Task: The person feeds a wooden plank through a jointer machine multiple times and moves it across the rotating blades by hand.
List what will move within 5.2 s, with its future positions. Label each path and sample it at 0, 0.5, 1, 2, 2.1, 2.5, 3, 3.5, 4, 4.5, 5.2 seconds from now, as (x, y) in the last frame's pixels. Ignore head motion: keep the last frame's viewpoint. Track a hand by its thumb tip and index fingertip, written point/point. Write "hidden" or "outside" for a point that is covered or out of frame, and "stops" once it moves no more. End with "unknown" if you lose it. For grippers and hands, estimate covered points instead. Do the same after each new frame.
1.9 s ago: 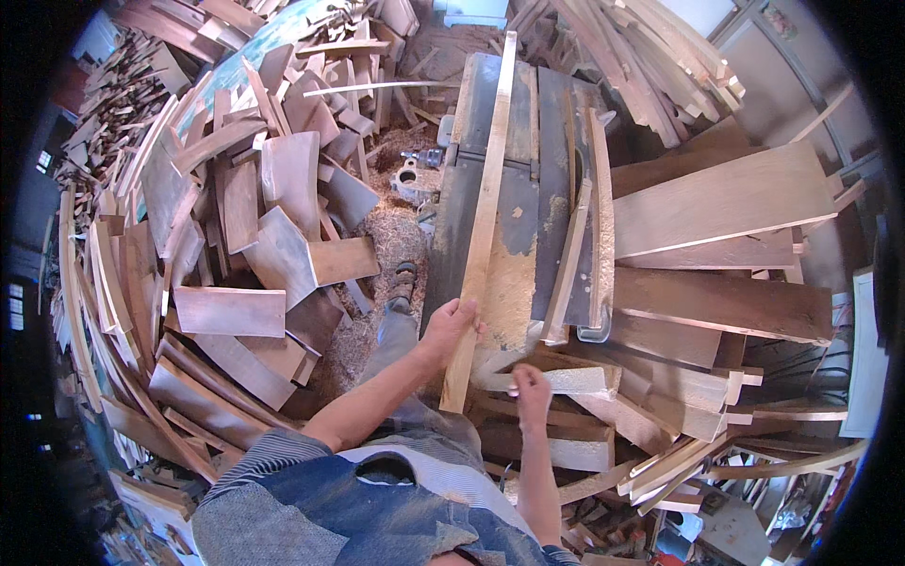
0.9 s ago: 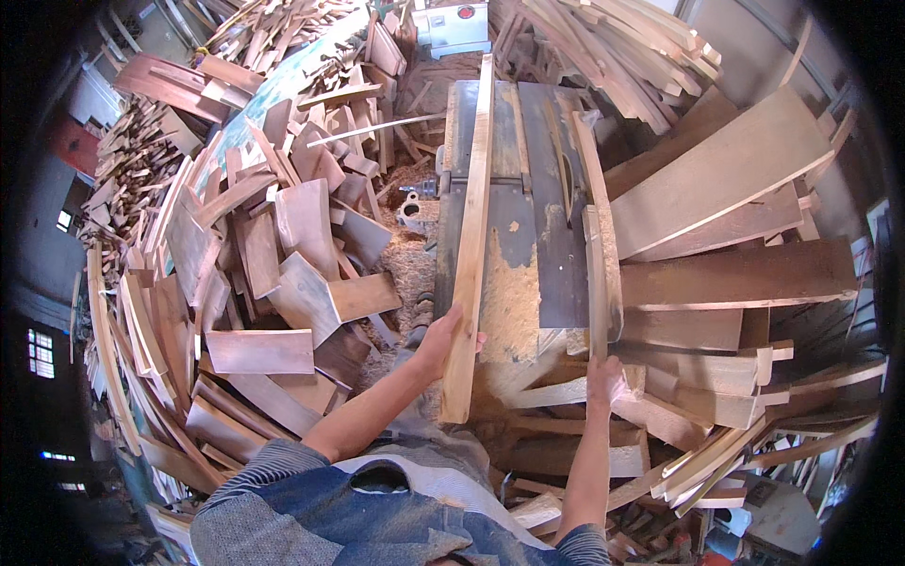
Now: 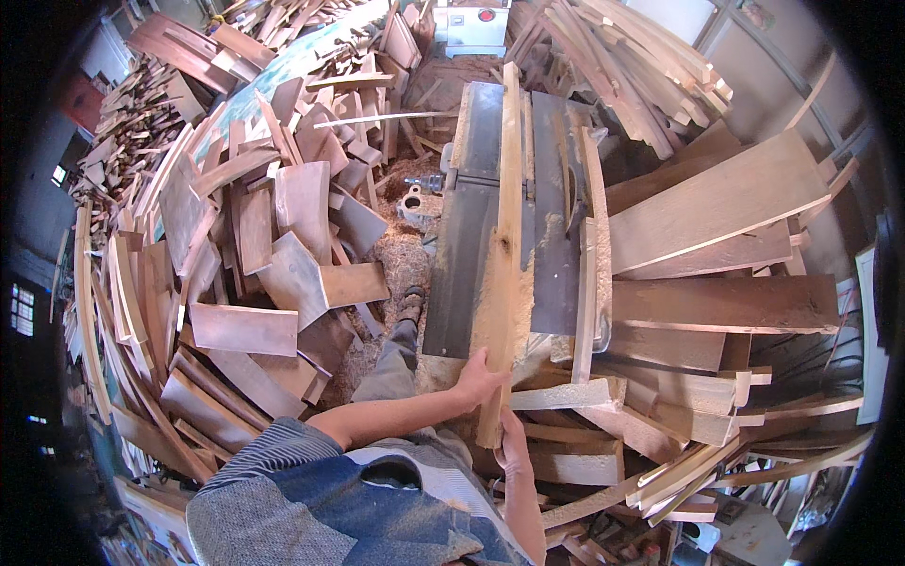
long pale wooden plank: (508, 241) (514, 288) (514, 350) (489, 344) (489, 342) (459, 356) (451, 361) (454, 345) (457, 321) (461, 292) (471, 233)
left hand: (510, 371)/(497, 355) (499, 319)/(503, 329) (512, 279)/(529, 291) (496, 287)/(497, 293) (499, 318)/(497, 321) (476, 400)/(471, 410) (465, 349)/(456, 322) (472, 314)/(462, 290) (476, 288)/(465, 263) (481, 253)/(472, 229) (486, 194)/(478, 175)
right hand: (505, 407)/(491, 406) (512, 503)/(500, 504) (507, 560)/(489, 562) (496, 510)/(509, 494) (479, 502)/(504, 480) (455, 531)/(477, 515) (434, 537)/(455, 523) (445, 518)/(460, 502) (452, 496)/(461, 483) (460, 469)/(463, 456) (448, 414)/(470, 378)

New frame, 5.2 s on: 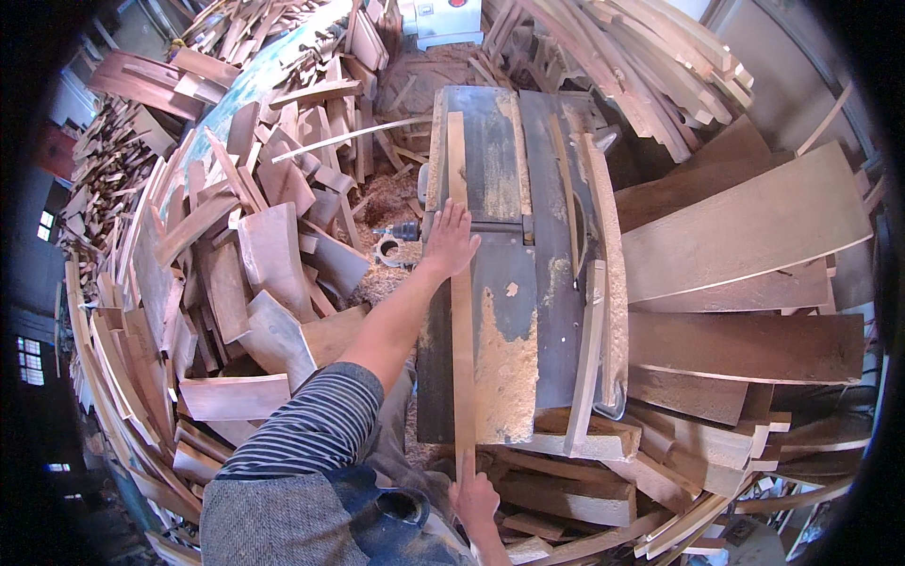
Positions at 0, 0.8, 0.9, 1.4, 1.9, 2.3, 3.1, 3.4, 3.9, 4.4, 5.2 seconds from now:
long pale wooden plank: (461, 294) (464, 263) (465, 260) (462, 232) (462, 200) (460, 162) (459, 118) (457, 97) (482, 178) (512, 394) (537, 474)
left hand: (477, 238)/(465, 213) (482, 170)/(467, 152) (483, 188)/(468, 167) (480, 222)/(468, 197) (475, 177)/(466, 156) (462, 161)/(444, 141) (331, 431)/(314, 429) (326, 415)/(309, 414) (407, 312)/(404, 301) (488, 323)/(524, 342) (536, 487)/(519, 485)
right hand: (453, 488)/(473, 454) (460, 407)/(472, 361) (459, 389)/(473, 343) (458, 301)/(469, 258) (450, 374)/(463, 349) (456, 306)/(466, 281) (468, 186)/(476, 172) (473, 168)/(480, 153) (511, 332)/(520, 306) outside outside

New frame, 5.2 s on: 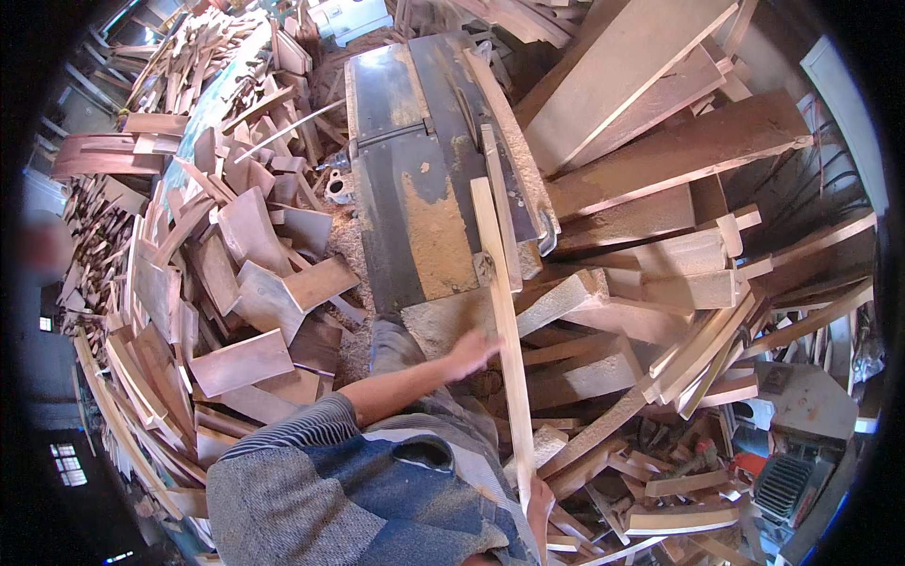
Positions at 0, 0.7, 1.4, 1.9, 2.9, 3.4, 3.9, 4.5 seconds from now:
long pale wooden plank: (509, 340) (538, 336) (532, 326) (531, 314) (531, 286) (530, 280) (530, 276) (529, 267)
left hand: (504, 343)/(492, 352) (520, 263)/(513, 254) (510, 229)/(499, 232) (503, 211)/(492, 214) (503, 198)/(496, 195) (501, 193)/(494, 194) (517, 236)/(513, 231) (514, 222)/(508, 219)
right hand: (535, 477)/(531, 481) (572, 461)/(568, 465) (567, 437)/(565, 438) (566, 418)/(562, 421) (570, 400)/(566, 408) (569, 391)/(565, 400) (570, 380)/(566, 389) (570, 366)/(565, 382)

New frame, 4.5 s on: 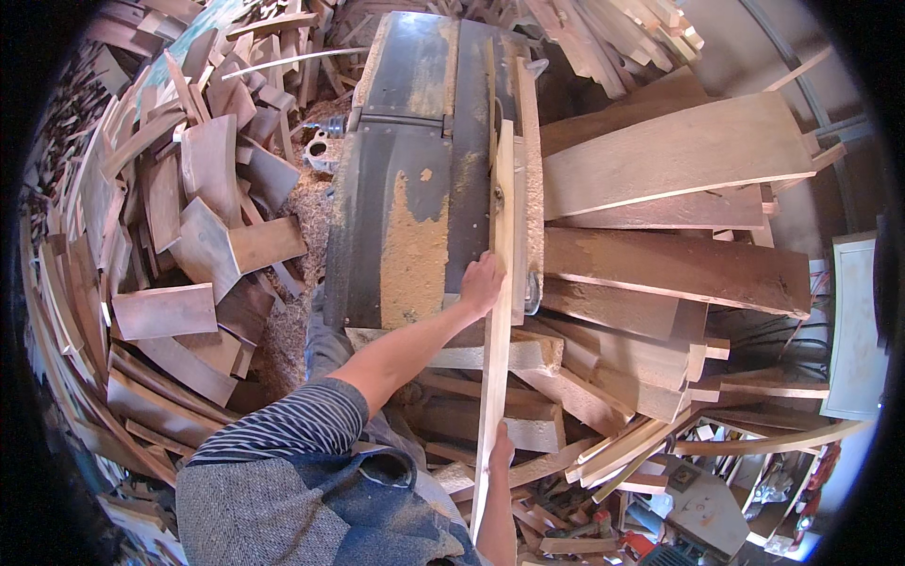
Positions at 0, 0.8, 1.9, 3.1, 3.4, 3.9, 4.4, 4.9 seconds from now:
long pale wooden plank: (498, 318) (500, 303) (500, 278) (497, 265) (499, 265) (504, 254) (504, 241) (504, 232)
left hand: (503, 272)/(497, 265) (502, 253)/(498, 245) (503, 229)/(495, 222) (501, 244)/(494, 237) (502, 281)/(496, 271) (502, 268)/(496, 260) (501, 255)/(495, 246) (503, 243)/(496, 237)
right hand: (503, 422)/(492, 431) (504, 407)/(492, 416) (506, 386)/(490, 394) (496, 440)/(487, 442) (496, 435)/(489, 435) (500, 423)/(491, 426) (501, 414)/(491, 420) (501, 406)/(491, 416)

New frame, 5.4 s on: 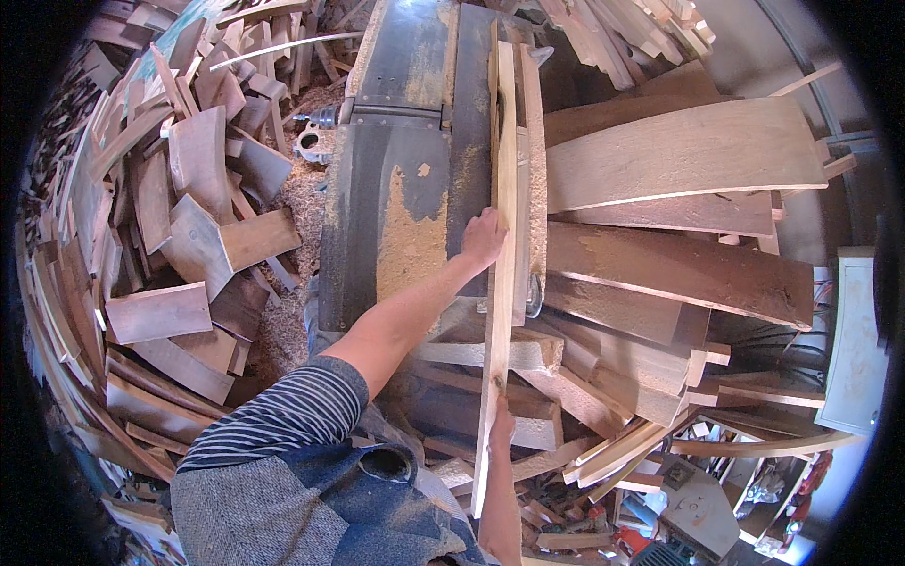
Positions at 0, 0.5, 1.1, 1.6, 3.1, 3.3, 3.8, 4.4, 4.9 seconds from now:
long pale wooden plank: (506, 215) (503, 206) (505, 192) (506, 182) (503, 165) (502, 161) (508, 154) (505, 138) (503, 131)
left hand: (502, 228)/(495, 219) (501, 263)/(497, 254) (503, 275)/(498, 261) (505, 261)/(498, 249) (504, 232)/(496, 221) (503, 225)/(494, 215) (506, 249)/(500, 239) (503, 260)/(498, 249) (503, 242)/(497, 233)
right hand: (500, 396)/(490, 405) (503, 383)/(491, 396) (505, 366)/(493, 377) (508, 354)/(497, 367) (496, 417)/(487, 424) (498, 411)/(487, 421) (502, 398)/(488, 407) (503, 374)/(491, 384) (503, 358)/(493, 371)

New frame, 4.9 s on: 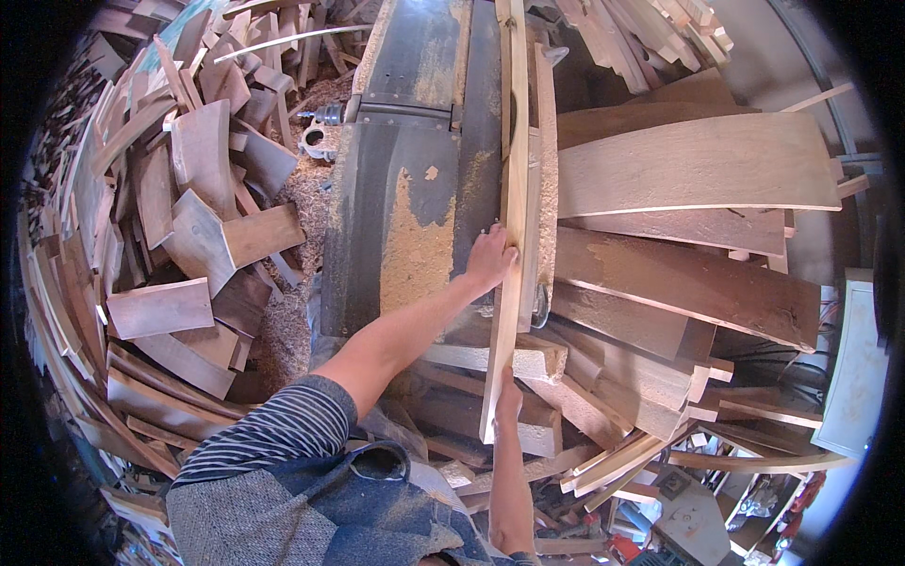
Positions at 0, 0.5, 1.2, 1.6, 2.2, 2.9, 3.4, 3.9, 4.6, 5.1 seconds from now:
long pale wooden plank: (519, 137) (520, 131) (521, 129) (521, 124) (521, 138) (524, 131) (522, 111) (525, 96) (519, 87) (522, 72)
left hand: (514, 251)/(507, 242) (514, 268)/(506, 253) (512, 265)/(506, 252) (513, 254)/(508, 242) (514, 257)/(507, 243) (511, 288)/(505, 278) (514, 265)/(508, 254) (515, 254)/(512, 247) (479, 252)/(476, 238) (362, 254)/(325, 230)
right hand: (507, 368)/(495, 379) (510, 352)/(501, 363) (511, 330)/(502, 344) (512, 320)/(503, 338) (497, 401)/(484, 414) (502, 372)/(491, 387) (506, 334)/(496, 349) (512, 286)/(503, 290) (520, 283)/(522, 260) (522, 242)/(526, 213)

